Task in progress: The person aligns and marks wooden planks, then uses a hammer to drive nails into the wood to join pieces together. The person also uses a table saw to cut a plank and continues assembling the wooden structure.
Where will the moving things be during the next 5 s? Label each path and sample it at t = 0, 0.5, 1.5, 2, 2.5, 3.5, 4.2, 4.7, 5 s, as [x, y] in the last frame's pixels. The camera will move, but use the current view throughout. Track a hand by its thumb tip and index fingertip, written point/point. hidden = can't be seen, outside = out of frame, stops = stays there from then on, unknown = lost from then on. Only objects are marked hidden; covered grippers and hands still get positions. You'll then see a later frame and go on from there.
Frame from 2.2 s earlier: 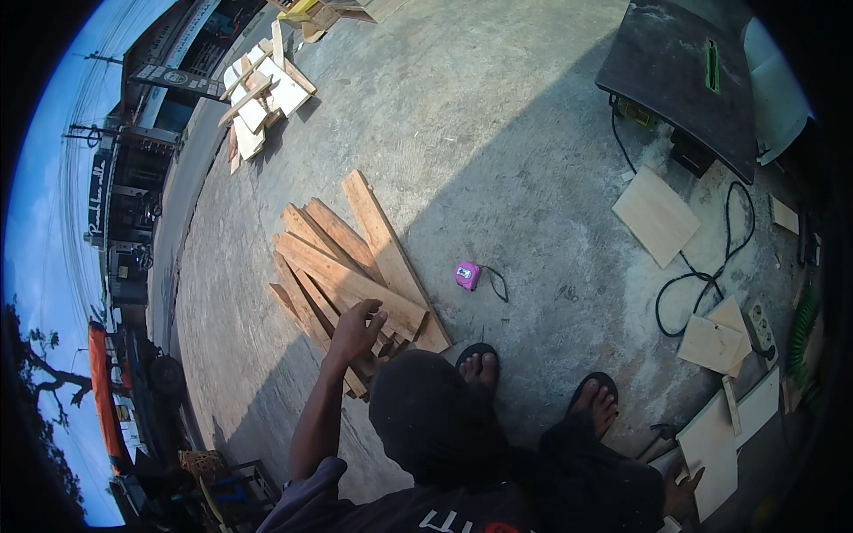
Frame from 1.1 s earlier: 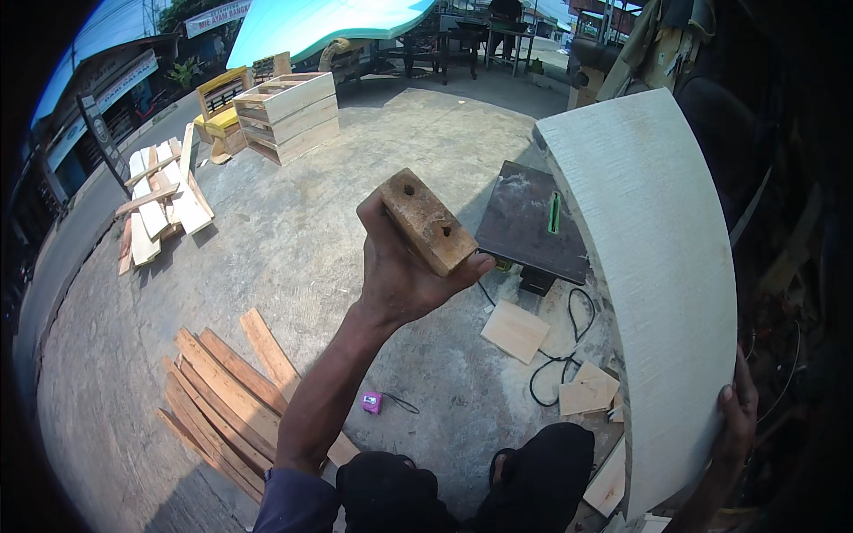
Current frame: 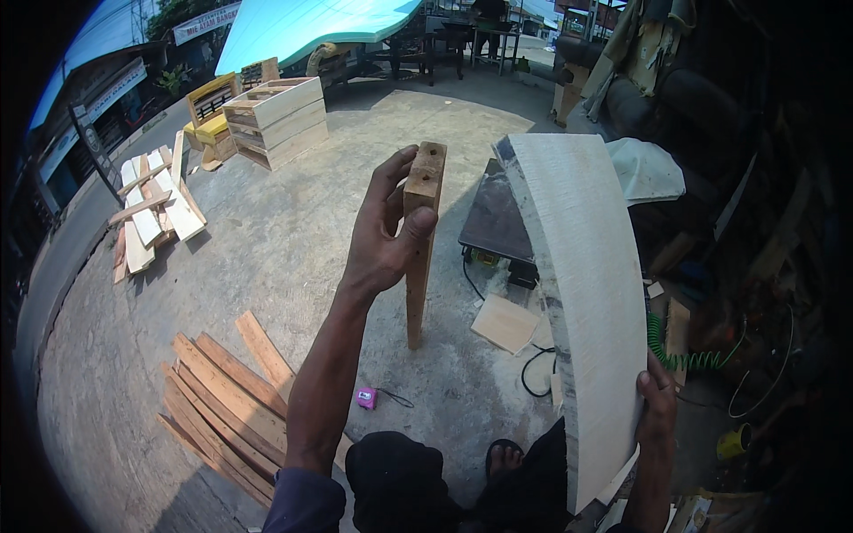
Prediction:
thick brown wooden beam: [420, 260] [396, 240] [405, 301] [406, 302] [395, 317] [357, 250] [330, 234] [289, 238] [336, 255]
wide pale wooden board: [589, 300] [566, 299] [527, 316] [523, 318] [510, 319] [536, 215] [463, 121] [369, 94] [438, 107]
left hand: [437, 214]/[407, 151] [331, 138]/[379, 132] [380, 232]/[416, 219] [378, 237]/[412, 223] [384, 224]/[394, 237] [356, 109]/[355, 124] [311, 92]/[306, 104] [240, 112]/[235, 129] [277, 279]/[266, 240]
right hand: [642, 375]/[636, 343] [631, 380]/[629, 340] [608, 374]/[601, 339] [608, 372]/[601, 338] [594, 369]/[591, 337] [666, 297]/[635, 278] [617, 421]/[613, 425] [615, 471]/[620, 482] [598, 460]/[601, 462]

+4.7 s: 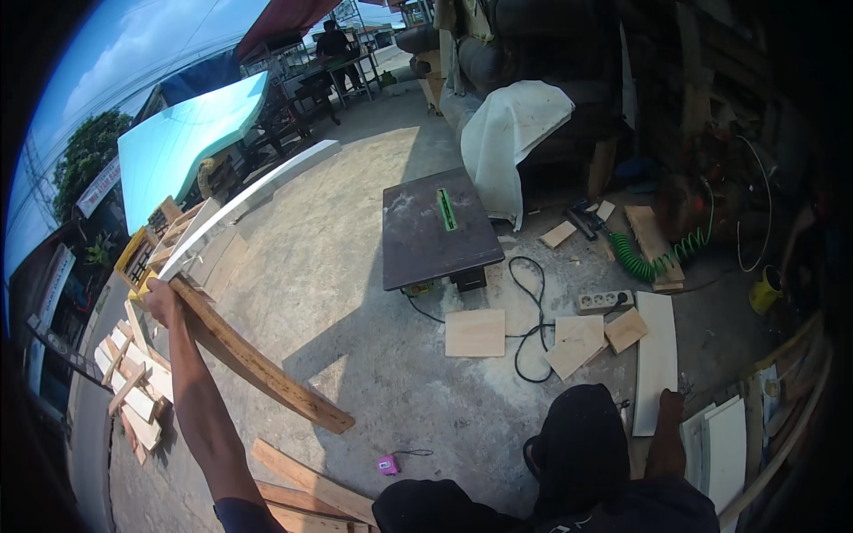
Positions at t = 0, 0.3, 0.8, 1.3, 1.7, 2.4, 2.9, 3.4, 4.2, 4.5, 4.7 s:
thick brown wooden beam: [251, 362] [282, 371] [282, 378] [263, 388] [287, 386] [296, 434] [292, 423] [303, 423] [289, 423] [276, 428] [313, 401]
wide pale wooden board: [243, 203] [273, 199] [260, 192] [321, 261] [389, 324] [442, 392] [414, 389] [452, 394] [441, 372] [419, 362] [417, 356]
steel nail: hidden hidden hidden hidden hidden [419, 357] [421, 356] [367, 331] stops
left hand: [149, 281]/[155, 295] [224, 424]/[204, 394] [233, 414]/[187, 379] [141, 327]/[152, 318] [224, 316]/[241, 328] [313, 337]/[317, 332] [325, 335]/[328, 334] [321, 326]/[327, 327] [302, 330]/[311, 335] [271, 326]/[282, 333] [260, 328]/[272, 335]
right hand: [665, 394]/[677, 399] [641, 398]/[646, 396] [661, 392]/[664, 398] [662, 376]/[669, 381] [652, 383]/[656, 387] [394, 376]/[388, 359] [387, 370]/[383, 358] [434, 371]/[427, 277] [597, 309]/[590, 276] [619, 378]/[624, 369] [615, 393]/[621, 384]

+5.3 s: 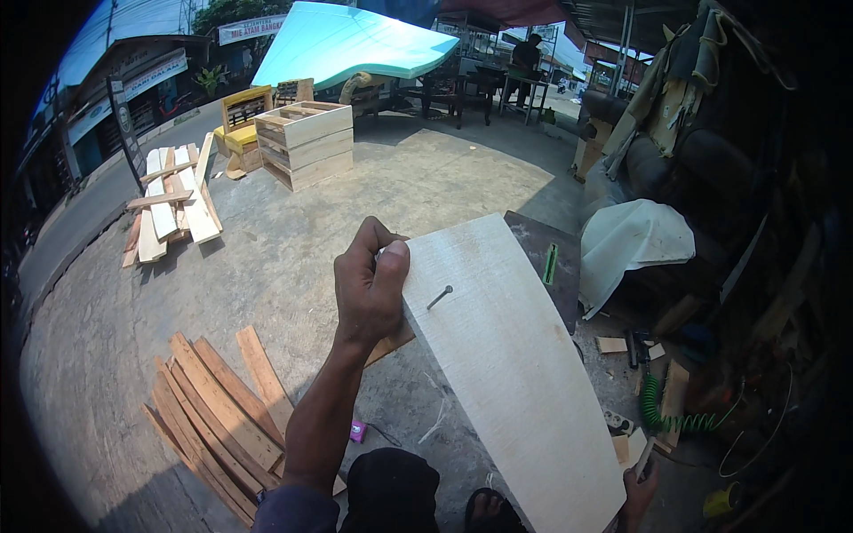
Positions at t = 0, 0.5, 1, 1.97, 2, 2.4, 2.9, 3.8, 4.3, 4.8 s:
thick brown wooden beam: [389, 341] [411, 350] [402, 351] [346, 357] [347, 357] [344, 350] [347, 351] [430, 363] [401, 383] [410, 388]
wide pale wooden board: [513, 366] [529, 393] [518, 403] [502, 395] [502, 394] [500, 396] [502, 398] [561, 380] [556, 416] [571, 426]
claw hammer with wooden handle: [641, 469] [720, 384] [563, 363] [723, 352] [722, 356] [507, 375] [514, 375] [628, 414] [580, 443] [572, 511]
left hand: [395, 242]/[393, 260] [428, 265]/[423, 275] [422, 261]/[418, 270] [415, 263]/[412, 272] [417, 266]/[413, 275] [418, 264]/[416, 275] [424, 264]/[421, 277] [493, 310]/[466, 299] [498, 400]/[473, 383] [488, 385]/[461, 364]
right hand: [638, 464]/[652, 445] [663, 415]/[696, 342] [600, 397]/[622, 323] [641, 387]/[635, 323] [662, 375]/[652, 315] [601, 389]/[620, 311] [568, 401]/[566, 338] [608, 427]/[621, 413] [569, 454]/[568, 452] [563, 532]/outside

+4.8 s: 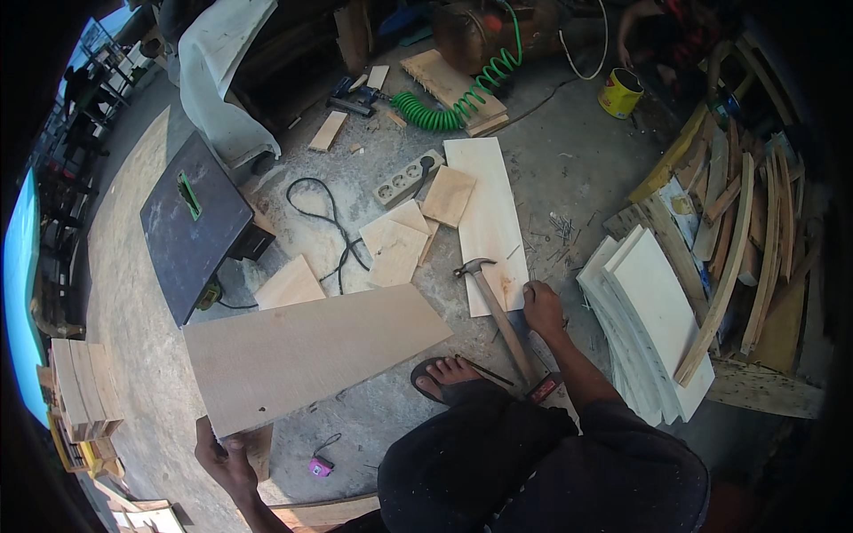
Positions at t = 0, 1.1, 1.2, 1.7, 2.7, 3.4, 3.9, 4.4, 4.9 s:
thick brown wooden beam: [259, 450] [253, 500] [253, 500] [253, 500] [253, 500] [253, 500] [243, 483] stops
wide pale wooden board: [313, 353] [259, 479] [259, 479] [268, 444] [273, 437] [291, 476] [267, 414] [273, 416] [259, 410]
claw hammer with wooden handle: [503, 320] [503, 320] [503, 320] [503, 320] [402, 396] [372, 351] [343, 351] [301, 397] [373, 337]
steel nail: hidden [222, 459] [214, 471] [236, 490] [255, 504] [206, 489] stops
left hand: [232, 436]/[225, 419] [290, 483]/[223, 444] [276, 494]/[215, 447] [280, 469]/[268, 463] [315, 476]/[298, 463] [318, 473]/[245, 436] [273, 445]/[249, 416] [276, 451]/[256, 426] [282, 454]/[258, 430]
right hand: [524, 290]/[526, 285] [280, 424]/[263, 415] [269, 447]/[249, 434] [319, 411]/[297, 383] [410, 406]/[388, 367] [395, 367]/[388, 330] [378, 373]/[355, 315] [350, 393]/[316, 338] [360, 375]/[335, 324]

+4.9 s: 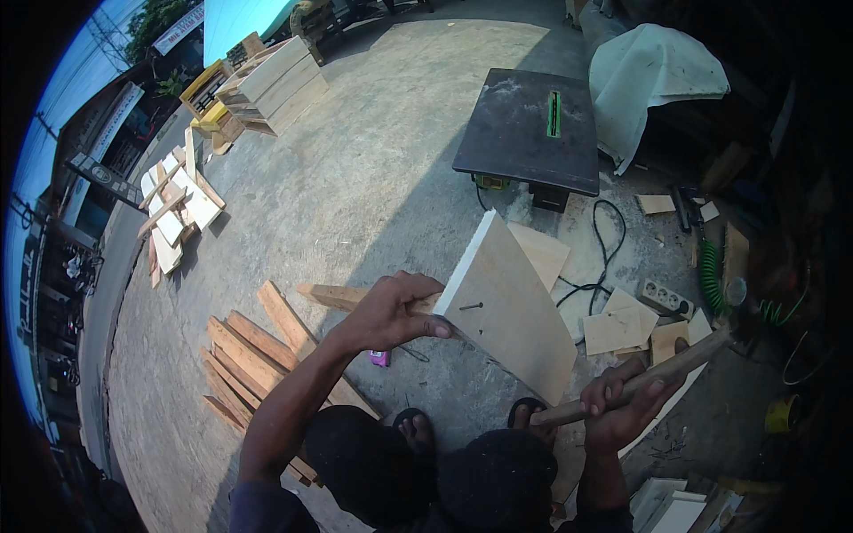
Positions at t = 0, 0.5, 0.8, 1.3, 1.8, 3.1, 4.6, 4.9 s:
thick brown wooden beam: [353, 298] [352, 302] [350, 302] [358, 303] [363, 302] [341, 330] [380, 303] [380, 303]
wide pale wooden board: [513, 309] [508, 313] [508, 317] [521, 301] [525, 309] [515, 344] [530, 314] [547, 313]
claw hammer with wooden handle: [653, 380] [653, 352] [616, 353] [529, 365] [537, 383] hidden [600, 397] [606, 375]
left hand: [449, 340]/[447, 302] [446, 357]/[448, 308] [447, 352]/[435, 303] [458, 349]/[447, 304] [459, 340]/[447, 294] [515, 359]/[514, 302] [503, 313]/[497, 297] [497, 306]/[487, 290]
right hand: [590, 380]/[606, 335] [543, 388]/[557, 353] [592, 380]/[598, 347] [535, 391]/[552, 355] [532, 399]/[544, 378] [590, 343]/[590, 339] [582, 422]/[591, 411] [588, 405]/[597, 385]

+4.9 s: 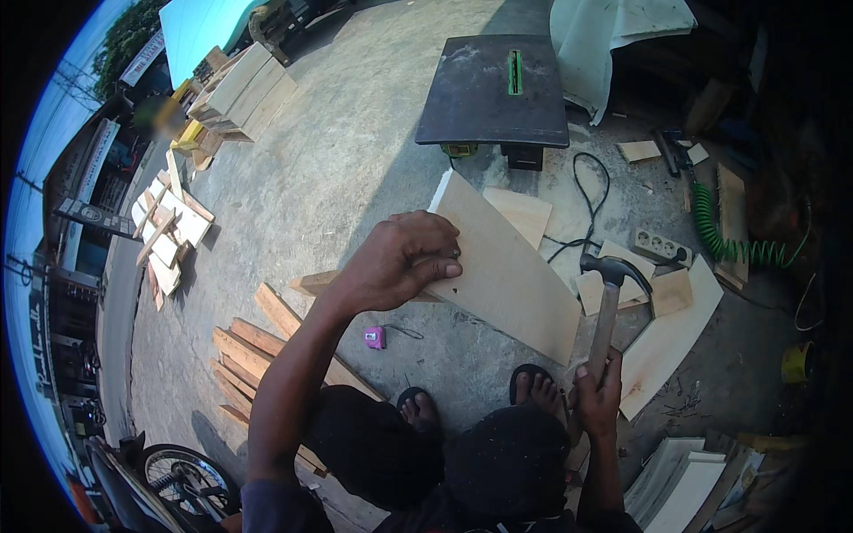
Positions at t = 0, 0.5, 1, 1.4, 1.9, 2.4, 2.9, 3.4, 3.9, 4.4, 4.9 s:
thick brown wooden beam: [324, 282] [324, 282] [333, 272] [334, 269] [345, 267] [328, 263] [271, 278] [265, 282] [254, 241] [244, 220] [155, 275]
wide pale wooden board: [507, 273] [499, 279] [497, 262] [490, 255] [497, 252] [508, 251] [459, 227] [437, 239] [398, 201] [311, 134] [254, 95]
claw hammer with wooden handle: [601, 333] [546, 320] [630, 319] [639, 357] [596, 301] [520, 297] [602, 302] [557, 297] [641, 336] hidden hidden
steel nail: [454, 290] [454, 290] [454, 290] [454, 290] [454, 290] [454, 290] [454, 290] [454, 290] [280, 206] [185, 156] hidden
steel nail: [425, 244] [425, 244] [425, 244] [425, 244] [425, 244] [425, 244] [425, 244] [425, 244] [214, 191] [146, 176] hidden
steel nail: [453, 259] [460, 265] [451, 257] [451, 257] [451, 257] [451, 257] [451, 257] [451, 257] [263, 189] [172, 156] hidden
left hand: [461, 273]/[451, 258] [455, 281]/[451, 273] [410, 230]/[416, 205] [392, 214]/[406, 199] [389, 205]/[406, 193] [350, 184]/[378, 177] [293, 191]/[330, 179] [281, 197]/[320, 188] [195, 142]/[236, 149] [160, 147]/[175, 136] [386, 360]/[381, 355]
right hand: [584, 367]/[593, 345] [545, 352]/[553, 322] [605, 348]/[595, 321] [585, 356]/[577, 332] [576, 345]/[571, 331] [535, 333]/[547, 328] [566, 333]/[556, 322] [507, 329]/[522, 326] [630, 352]/[637, 352] [565, 276]/[599, 205] [443, 159]/[403, 100]

